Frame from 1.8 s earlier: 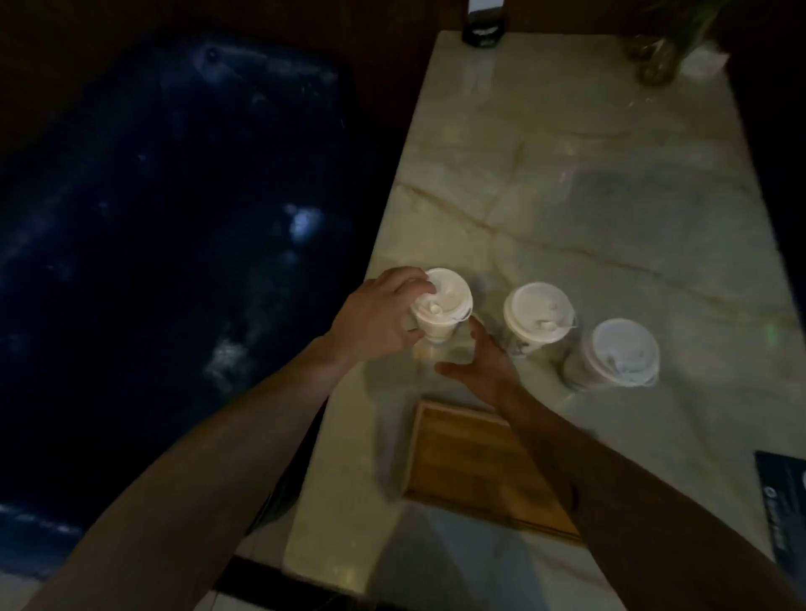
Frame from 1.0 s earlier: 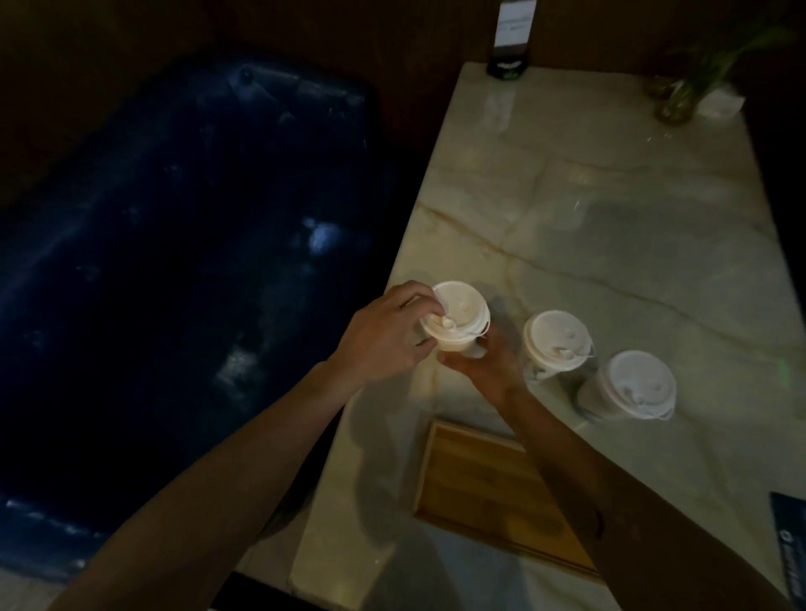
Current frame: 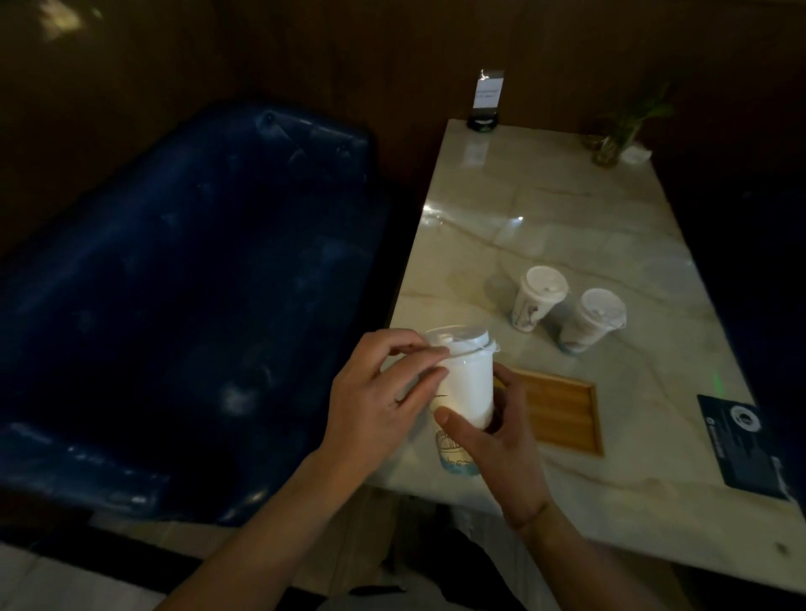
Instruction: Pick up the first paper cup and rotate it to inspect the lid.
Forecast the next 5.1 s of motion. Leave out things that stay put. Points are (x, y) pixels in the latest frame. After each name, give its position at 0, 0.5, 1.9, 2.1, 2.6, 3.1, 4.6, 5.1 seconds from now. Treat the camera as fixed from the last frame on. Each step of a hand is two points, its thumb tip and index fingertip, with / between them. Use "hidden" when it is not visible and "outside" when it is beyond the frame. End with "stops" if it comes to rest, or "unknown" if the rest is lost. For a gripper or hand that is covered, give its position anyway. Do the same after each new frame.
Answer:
white lidded paper cup with printed drawing: (462, 397) (458, 412) (460, 358) (461, 361) (464, 374) (457, 359) (449, 373) (455, 398)
left hand: (437, 363)/(436, 343) (430, 374)/(426, 358) (437, 323)/(436, 313) (437, 320)/(433, 309) (432, 326)/(431, 316) (440, 319)/(435, 311) (427, 341)/(422, 327) (417, 360)/(418, 349)
right hand: (438, 419)/(477, 368) (429, 423)/(474, 371) (419, 377)/(470, 326) (427, 371)/(468, 332) (450, 380)/(450, 350) (417, 374)/(459, 331) (412, 384)/(460, 335) (432, 408)/(454, 362)

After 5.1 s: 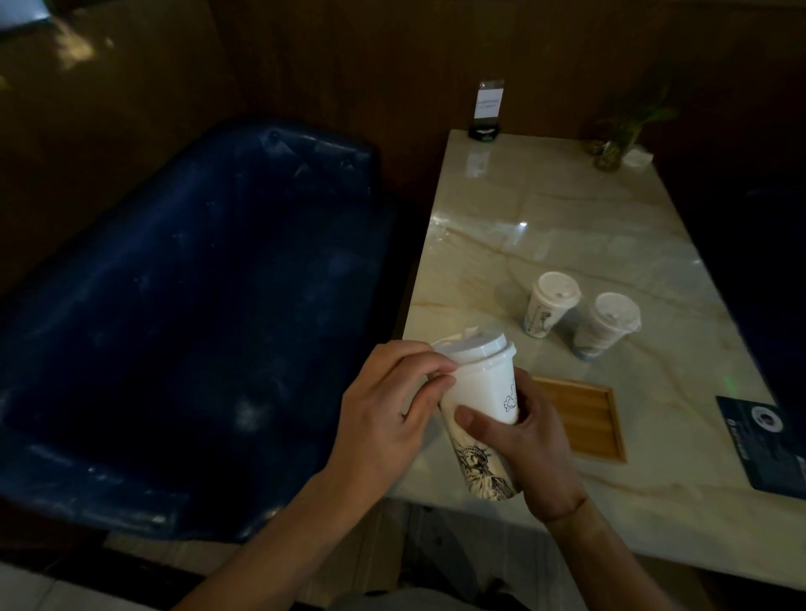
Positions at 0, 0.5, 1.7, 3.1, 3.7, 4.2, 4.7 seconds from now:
white lidded paper cup with printed drawing: (481, 411) (486, 406) (499, 414) (490, 418) (486, 403) (499, 414) (492, 406)
left hand: (443, 373)/(443, 362) (458, 379)/(457, 366) (465, 373)/(460, 361) (458, 383)/(457, 369) (467, 374)/(463, 364) (487, 378)/(484, 367) (478, 370)/(470, 350)
right hand: (460, 421)/(476, 374) (448, 425)/(496, 362) (480, 420)/(481, 373) (469, 423)/(475, 368) (452, 410)/(484, 355) (472, 424)/(480, 370) (457, 416)/(493, 358)

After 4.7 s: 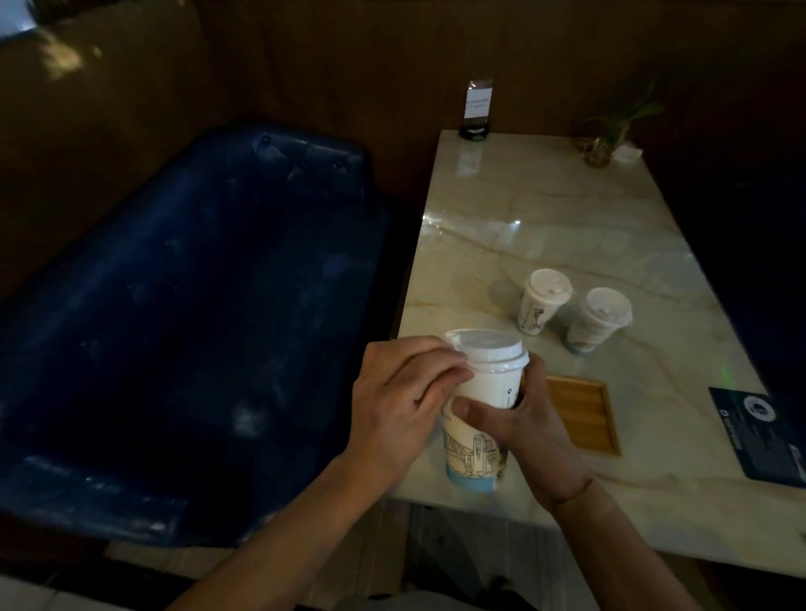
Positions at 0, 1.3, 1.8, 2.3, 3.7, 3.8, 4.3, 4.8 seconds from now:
white lidded paper cup with printed drawing: (482, 403) (490, 413) (490, 400) (497, 409) (645, 368) (653, 365) (673, 358) (587, 318)
left hand: (467, 368)/(458, 349) (462, 385)/(451, 368) (474, 383)/(467, 364) (476, 391)/(456, 366) (642, 323)/(637, 321) (651, 322)/(643, 319) (661, 317)/(659, 314) (576, 322)/(553, 290)
right hand: (448, 414)/(484, 356) (473, 431)/(471, 367) (453, 411)/(479, 355) (480, 420)/(482, 369) (618, 373)/(614, 327) (626, 373)/(619, 328) (638, 364)/(645, 315) (565, 343)/(583, 295)

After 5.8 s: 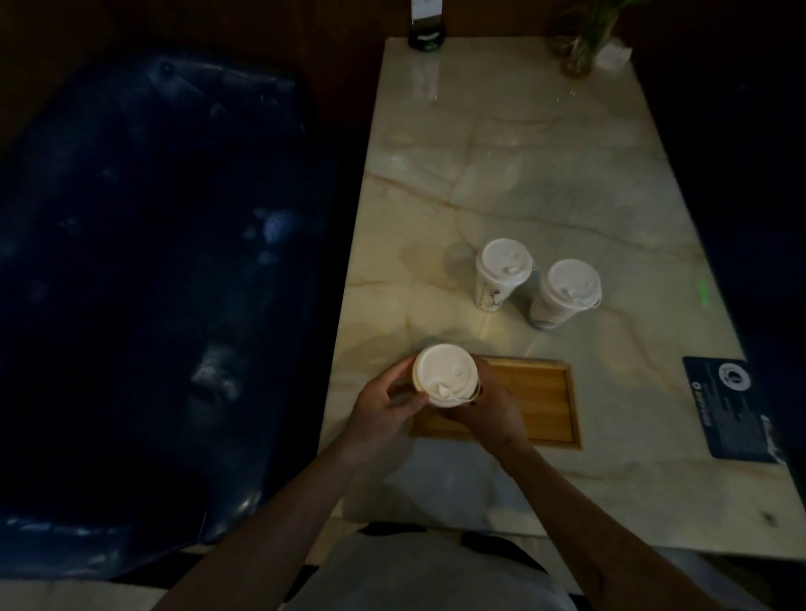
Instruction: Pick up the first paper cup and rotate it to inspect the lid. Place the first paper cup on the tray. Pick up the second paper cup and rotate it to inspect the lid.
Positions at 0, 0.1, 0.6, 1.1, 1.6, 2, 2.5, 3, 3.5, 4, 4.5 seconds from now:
white lidded paper cup with printed drawing: (500, 275) (500, 275) (500, 275) (500, 275) (500, 275) (500, 275) (505, 276) (501, 264) (486, 256) (420, 323) (382, 378)
left hand: (426, 399)/(414, 359) (424, 397)/(412, 359) (418, 397)/(409, 359) (393, 387)/(396, 362) (418, 331)/(419, 308) (503, 286)/(498, 247) (505, 288)/(508, 265) (496, 271)/(504, 247) (471, 240)/(478, 206) (387, 277)/(400, 242) (344, 343)/(347, 321)
right hand: (429, 407)/(451, 361) (426, 406)/(448, 359) (419, 406)/(442, 359) (453, 422)/(467, 382) (511, 375)/(525, 354) (485, 320)/(519, 305) (480, 306)/(508, 288) (476, 289)/(501, 273) (460, 277)/(491, 258) (402, 335)/(435, 286) (348, 391)/(405, 335)

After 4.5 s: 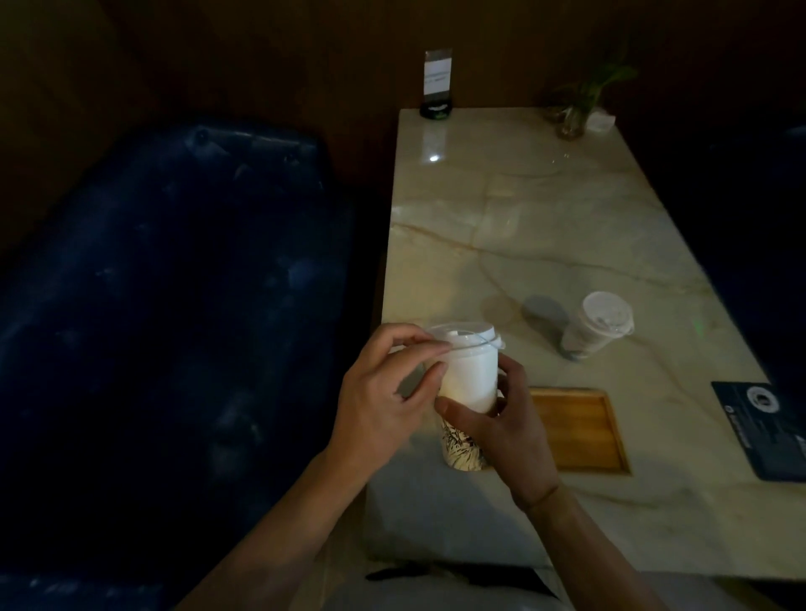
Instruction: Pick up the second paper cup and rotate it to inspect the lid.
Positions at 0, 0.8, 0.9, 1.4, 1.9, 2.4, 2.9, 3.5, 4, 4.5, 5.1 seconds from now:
white lidded paper cup with printed drawing: (467, 394) (457, 408) (460, 405) (459, 400) (462, 385) (474, 395) (467, 379) (479, 398) (471, 406) (457, 397) (459, 411)
left hand: (436, 360)/(438, 341) (433, 363)/(431, 349) (434, 364)/(431, 348) (419, 356)/(414, 347) (438, 354)/(432, 344) (441, 360)/(429, 349) (450, 349)/(433, 343) (455, 375)/(442, 362) (442, 380)/(430, 369) (445, 379)/(434, 370) (431, 379)/(422, 365)
right hand: (437, 407)/(479, 355) (437, 408)/(461, 365) (441, 409)/(464, 363) (444, 406)/(454, 360) (425, 388)/(466, 345) (440, 398)/(463, 351) (429, 390)/(475, 330) (442, 405)/(472, 357) (446, 423)/(474, 358) (415, 414)/(464, 353) (436, 426)/(445, 372)

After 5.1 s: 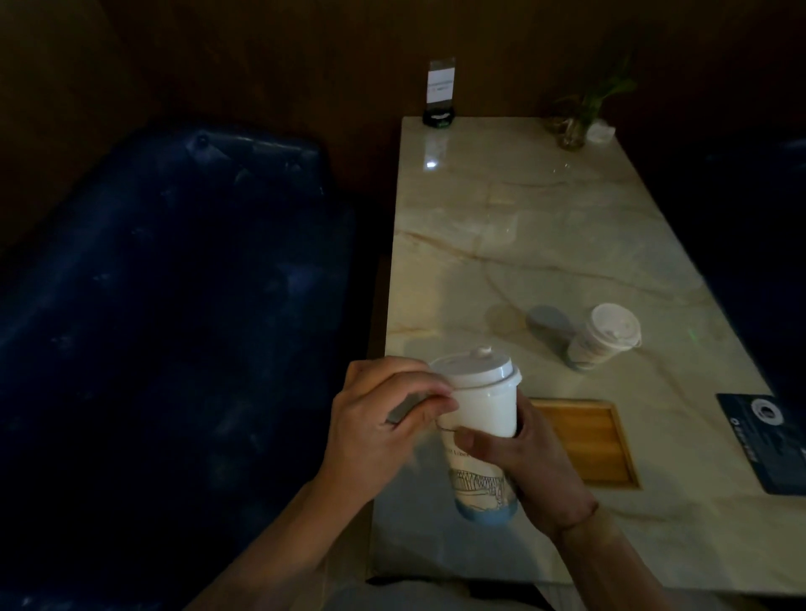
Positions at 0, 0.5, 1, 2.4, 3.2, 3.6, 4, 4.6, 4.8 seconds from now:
white lidded paper cup with printed drawing: (480, 432) (463, 405) (479, 405) (494, 397) (503, 379) (508, 383) (495, 388) (481, 377) (484, 377)
left hand: (453, 400)/(443, 384) (453, 380)/(444, 373) (470, 386)/(456, 377) (468, 367)/(459, 352) (489, 359)/(485, 348) (484, 359)/(478, 346) (464, 356)/(472, 339) (458, 349)/(449, 339) (465, 351)/(459, 341)
right hand: (458, 448)/(462, 389) (437, 430)/(466, 363) (442, 420)/(469, 361) (461, 409)/(479, 346) (457, 388)/(499, 329) (469, 391)/(497, 336) (460, 393)/(488, 339) (432, 398)/(477, 334) (439, 390)/(481, 330)

